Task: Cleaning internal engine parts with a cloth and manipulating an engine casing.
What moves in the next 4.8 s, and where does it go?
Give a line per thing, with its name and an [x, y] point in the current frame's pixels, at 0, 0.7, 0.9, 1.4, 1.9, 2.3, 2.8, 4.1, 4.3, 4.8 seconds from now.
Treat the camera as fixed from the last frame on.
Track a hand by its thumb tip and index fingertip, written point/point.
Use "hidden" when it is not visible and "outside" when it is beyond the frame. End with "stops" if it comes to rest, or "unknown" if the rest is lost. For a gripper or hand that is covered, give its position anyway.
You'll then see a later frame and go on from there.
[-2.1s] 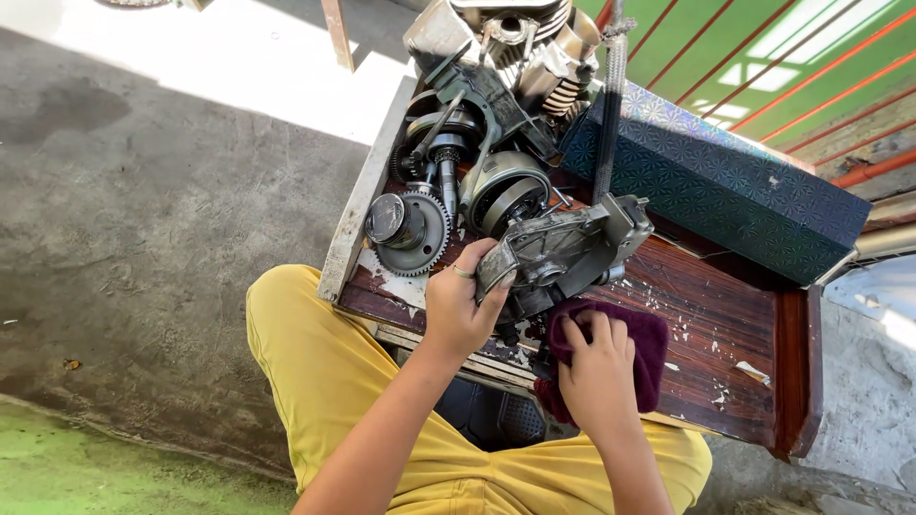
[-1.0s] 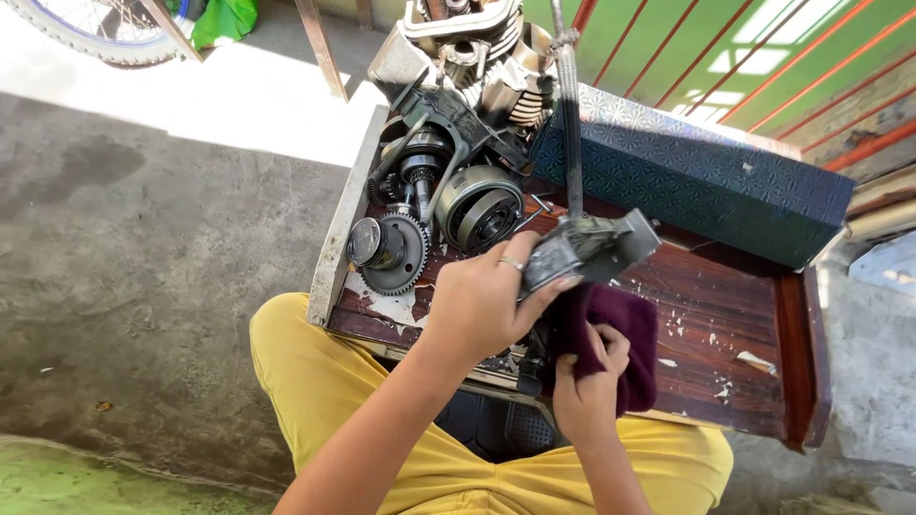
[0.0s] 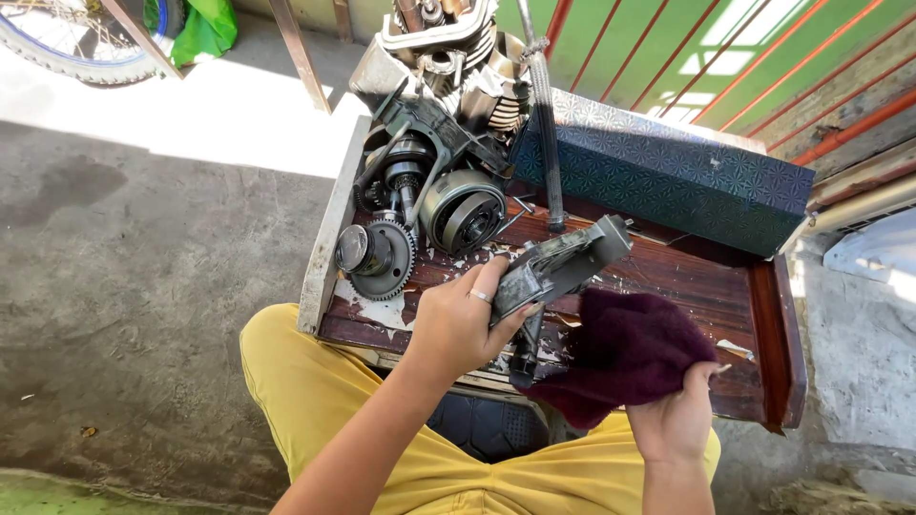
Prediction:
grey metal engine casing cover: [558, 272] [559, 269] [561, 268] [559, 271] [561, 274] [537, 271] [524, 267] [535, 278] [539, 277] [537, 268]
maroon cloth: [627, 352] [633, 371] [595, 336] [592, 346] [579, 350] [619, 354] [583, 342] [591, 370] [632, 362] [574, 342]
left hand: [526, 303]/[504, 255] [529, 303]/[508, 257] [535, 305]/[510, 258] [540, 305]/[513, 252] [544, 308]/[518, 261] [500, 298]/[479, 256] [481, 298]/[464, 268] [468, 277]/[470, 258] [474, 283]/[473, 260] [475, 284]/[474, 260]
right hand: [713, 353]/[671, 320] [658, 399]/[686, 379] [574, 350]/[574, 324] [550, 349]/[568, 314] [543, 327]/[547, 321] [665, 339]/[640, 338] [525, 351]/[538, 299] [604, 351]/[595, 340] [662, 343]/[660, 330] [520, 359]/[547, 325]

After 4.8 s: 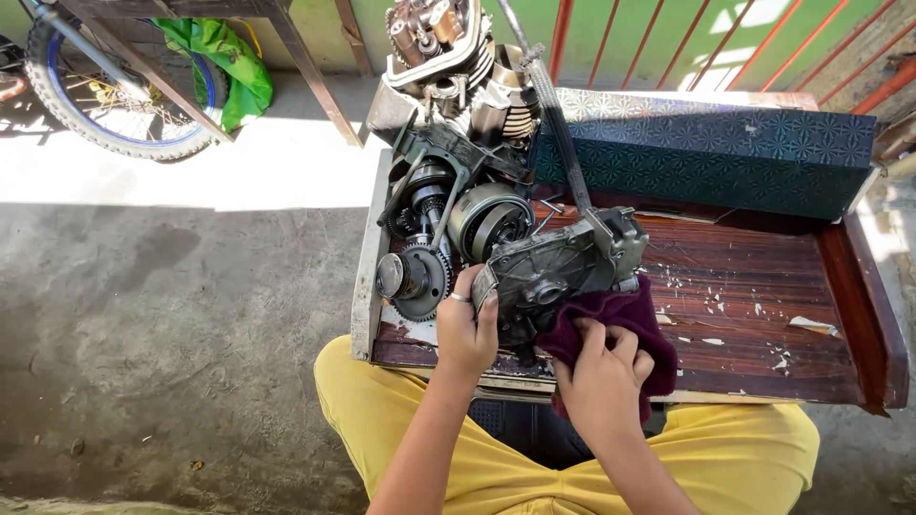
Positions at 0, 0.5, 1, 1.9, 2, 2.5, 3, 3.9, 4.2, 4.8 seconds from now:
maroon cloth: [613, 340] [612, 340] [599, 351] [598, 337] [605, 356] [601, 345] [607, 362] [627, 400] [665, 393] [602, 353]
right hand: [558, 362]/[582, 326] [561, 365]/[574, 325] [608, 334]/[598, 319] [581, 368]/[588, 334] [611, 393]/[621, 360] [569, 369]/[585, 336] [613, 383]/[618, 351] [656, 394]/[644, 377] [668, 387]/[671, 379] [589, 351]/[606, 335]

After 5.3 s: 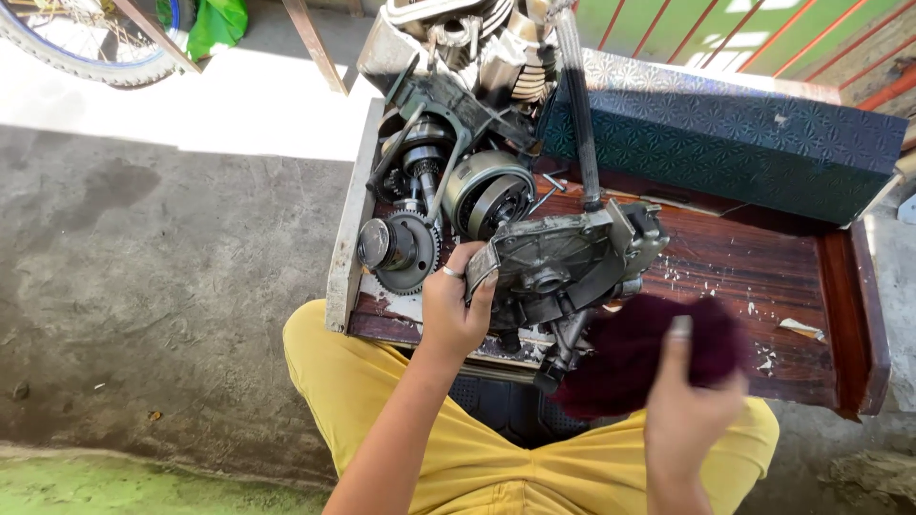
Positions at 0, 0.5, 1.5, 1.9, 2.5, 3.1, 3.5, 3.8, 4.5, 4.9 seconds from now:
grey metal engine casing cover: [561, 263] [562, 260] [562, 265] [564, 272] [562, 267] [562, 259] [567, 262] [564, 263] [565, 264] [591, 282]
maroon cloth: [651, 355] [590, 330] [590, 335] [589, 344] [632, 348] [584, 343] [596, 338] [570, 344] [584, 356] [640, 380]
left hand: [495, 274]/[490, 254] [495, 275]/[492, 256] [496, 278]/[493, 260] [497, 281]/[494, 263] [498, 276]/[493, 257] [496, 275]/[493, 254] [490, 278]/[492, 251] [489, 275]/[490, 254] [491, 275]/[494, 250] [519, 282]/[521, 249]
right hand: [676, 331]/[701, 348] [564, 367]/[572, 309] [597, 382]/[576, 318] [599, 362]/[575, 315] [631, 347]/[629, 338] [599, 323]/[587, 318] [579, 354]/[580, 332] [538, 365]/[534, 317] [583, 374]/[586, 329] [684, 376]/[672, 353]

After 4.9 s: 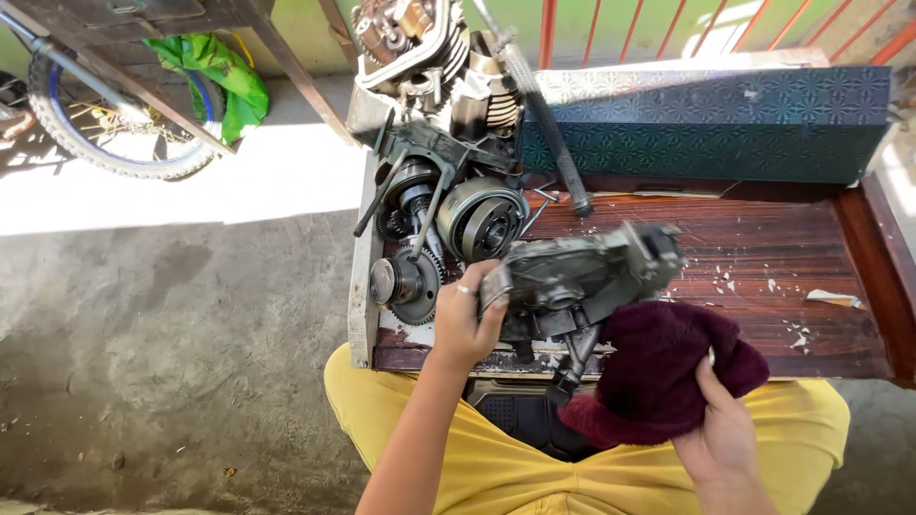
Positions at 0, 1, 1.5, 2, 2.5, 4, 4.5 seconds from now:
grey metal engine casing cover: [575, 282] [626, 251] [577, 267] [582, 279] [581, 287] [548, 255] [524, 273]
maroon cloth: [663, 372] [709, 375] [669, 394] [621, 345] [613, 366] [591, 334] [725, 390]
left hand: [506, 293]/[504, 261] [630, 233]/[597, 207] [516, 258]/[515, 241] [545, 269]/[533, 250] [560, 259]/[542, 253] [498, 246]/[494, 229] [473, 277]/[458, 257]
right hand: [707, 362]/[691, 340] [775, 372]/[760, 350] [697, 389]/[690, 369] [607, 370]/[616, 343] [621, 375]/[609, 341] [565, 362]/[542, 312] [800, 399]/[800, 362]

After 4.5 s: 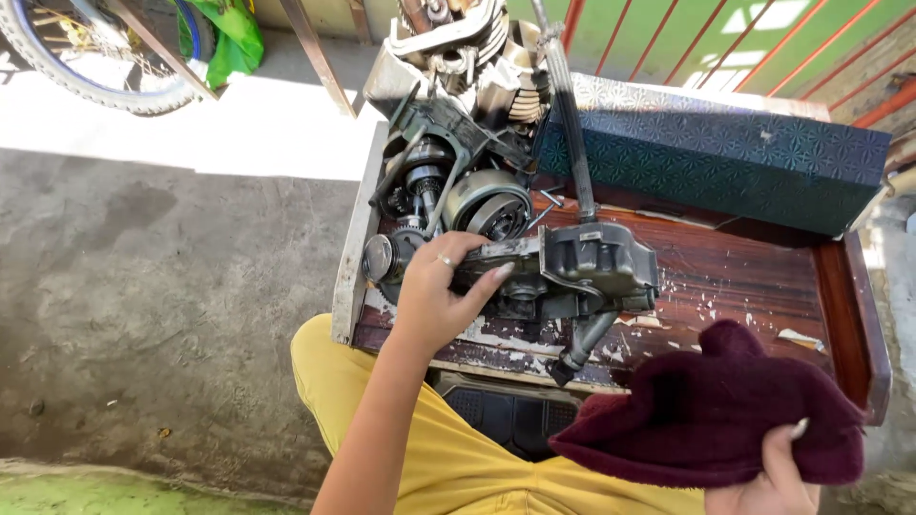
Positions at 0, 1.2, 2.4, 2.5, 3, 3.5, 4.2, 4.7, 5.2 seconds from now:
grey metal engine casing cover: [551, 275] [581, 261] [569, 266] [570, 268] [574, 261] [577, 265] [552, 271] [556, 266] [540, 266]
maroon cloth: [711, 412] [588, 331] [580, 350] [564, 366] [585, 354] [581, 347] [572, 394] [579, 385] [668, 355]
left hand: [500, 271]/[487, 248] [540, 261]/[537, 231] [527, 268]/[522, 245] [527, 268]/[521, 244] [528, 267]/[522, 245] [529, 267]/[526, 242] [549, 232]/[528, 222] [555, 229]/[537, 222] [543, 225]/[531, 214]
right hand: [781, 429]/[784, 395] [575, 352]/[584, 295] [580, 376]/[593, 334] [577, 389]/[587, 338] [602, 361]/[607, 296] [601, 364]/[597, 295] [589, 401]/[573, 342] [610, 383]/[595, 344] [790, 357]/[745, 318]

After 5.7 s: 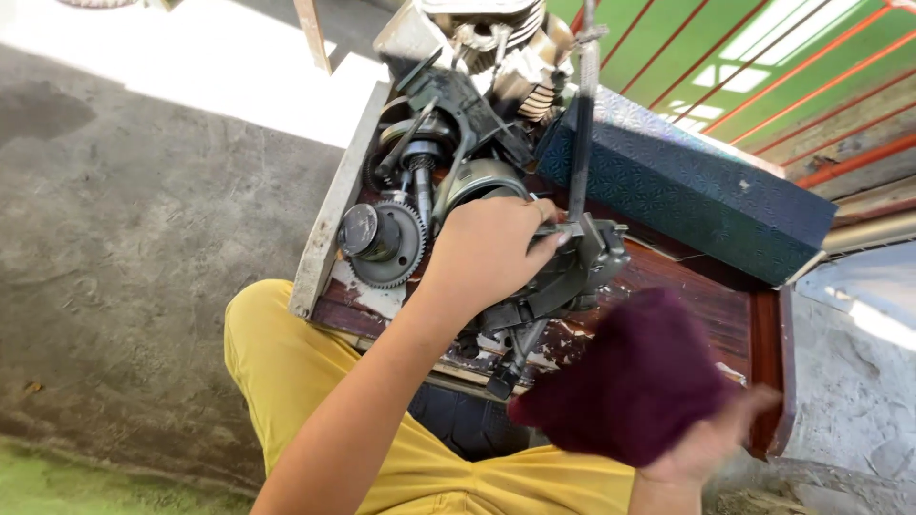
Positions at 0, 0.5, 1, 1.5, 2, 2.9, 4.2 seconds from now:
maroon cloth: [637, 379] [600, 378] [579, 356] [572, 348] [571, 355] [579, 344] [600, 369]
left hand: [554, 235]/[545, 219] [558, 238]/[552, 221] [555, 236]/[542, 222] [548, 232]/[534, 222] [538, 244]/[524, 232] [537, 248]/[539, 222] [508, 238]/[544, 220]
right hand: [758, 403]/[718, 354] [685, 361]/[637, 348] [557, 343]/[562, 326] [501, 356]/[507, 325] [498, 366]/[502, 336] [523, 356]/[526, 324] [659, 370]/[639, 346]

